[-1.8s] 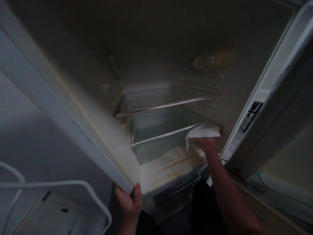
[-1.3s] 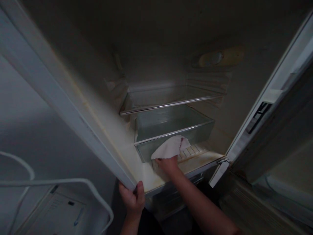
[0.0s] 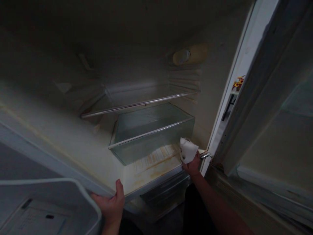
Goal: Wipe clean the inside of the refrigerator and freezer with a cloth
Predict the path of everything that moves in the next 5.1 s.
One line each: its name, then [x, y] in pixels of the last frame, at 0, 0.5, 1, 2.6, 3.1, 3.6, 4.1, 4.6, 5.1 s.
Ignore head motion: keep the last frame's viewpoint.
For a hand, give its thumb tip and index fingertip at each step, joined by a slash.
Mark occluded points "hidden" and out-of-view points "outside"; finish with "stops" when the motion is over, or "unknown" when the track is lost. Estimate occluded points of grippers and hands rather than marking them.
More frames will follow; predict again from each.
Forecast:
white cleaning cloth: [188, 150] [189, 152] [188, 149] hidden hidden outside [299, 108] [308, 106] outside
refrigerator door with clear shelves: [279, 117] [279, 117] [279, 117] [279, 117] outside outside outside outside outside
left hand: [122, 179]/[102, 183] [122, 180]/[97, 183] [124, 181]/[98, 183] outside unknown

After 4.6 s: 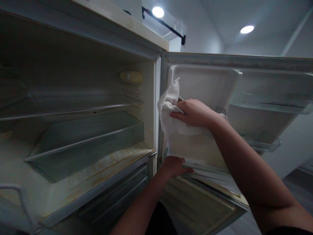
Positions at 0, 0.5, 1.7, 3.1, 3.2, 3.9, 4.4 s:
white cleaning cloth: [175, 114] [179, 116] [172, 114] [194, 114] [194, 114] [179, 110] hidden
refrigerator door with clear shelves: [229, 120] [224, 117] [224, 119] [226, 122] [226, 122] [223, 119] [222, 120]
right hand: [171, 116]/[176, 113] [178, 120]/[178, 115] [166, 119]/[170, 108] [199, 120]/[194, 111] [202, 120]/[197, 111] [177, 114]/[184, 115] unknown

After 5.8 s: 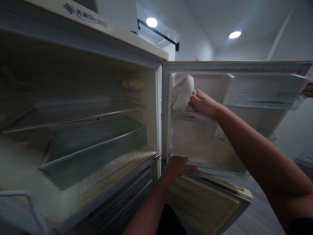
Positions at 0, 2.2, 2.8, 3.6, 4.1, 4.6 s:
white cleaning cloth: [183, 93] hidden [264, 83] [269, 88] [247, 91] outside
refrigerator door with clear shelves: [223, 121] [216, 128] [214, 127] [214, 128] [212, 127] [212, 127]
left hand: [199, 169]/[187, 163] [191, 175]/[183, 165] [193, 172]/[184, 164] [192, 173]/[184, 163] stops

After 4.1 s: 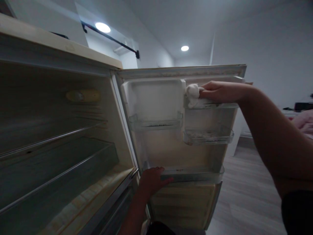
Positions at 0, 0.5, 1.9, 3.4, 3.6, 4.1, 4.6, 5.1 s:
white cleaning cloth: [196, 95] [230, 73] [196, 107] [189, 126] [189, 128] [196, 129] [195, 146] [195, 143]
left hand: [173, 179]/[164, 170] [172, 181]/[164, 172] [173, 174]/[166, 170] [169, 183]/[163, 174] [169, 183]/[163, 174] [173, 179]/[165, 172] [171, 182]/[165, 174] [169, 186]/[163, 176]
right hand: [191, 94]/[206, 103] [202, 110]/[199, 103] [197, 108]/[195, 95] [187, 130]/[179, 118] [194, 136]/[187, 120] [201, 132]/[199, 131] [197, 143]/[192, 144] [197, 179]/[191, 163]

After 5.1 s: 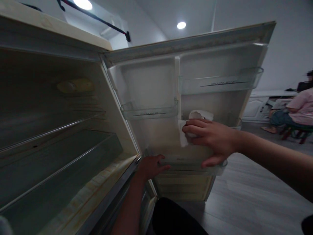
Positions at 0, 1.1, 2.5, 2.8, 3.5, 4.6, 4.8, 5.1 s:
white cleaning cloth: [193, 126] [216, 117] [234, 126] [151, 140] [153, 123] [186, 140] [214, 139] [183, 138]
left hand: [170, 167]/[164, 159] [173, 159]/[166, 154] [173, 159]/[165, 156] unknown
right hand: [195, 158]/[190, 144] [216, 119]/[212, 115] [235, 141]/[245, 126] [167, 149]/[158, 140] [151, 127]/[152, 125] [183, 147]/[185, 140] [204, 139]/[208, 138] [180, 145]/[184, 136]

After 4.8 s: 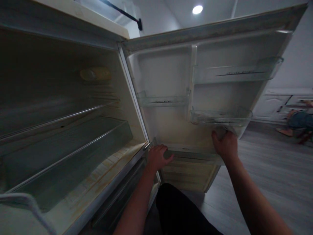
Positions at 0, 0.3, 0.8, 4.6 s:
white cleaning cloth: [221, 133] [189, 129] [164, 134] [209, 148]
refrigerator door with clear shelves: [190, 104] [190, 104] [189, 105] [192, 99]
left hand: [172, 154]/[167, 151] [172, 154]/[168, 151] [172, 155]/[168, 150] [165, 158]/[159, 147]
right hand: [211, 132]/[215, 131] [187, 136]/[191, 127] [165, 144]/[161, 135] [201, 145]/[201, 148]

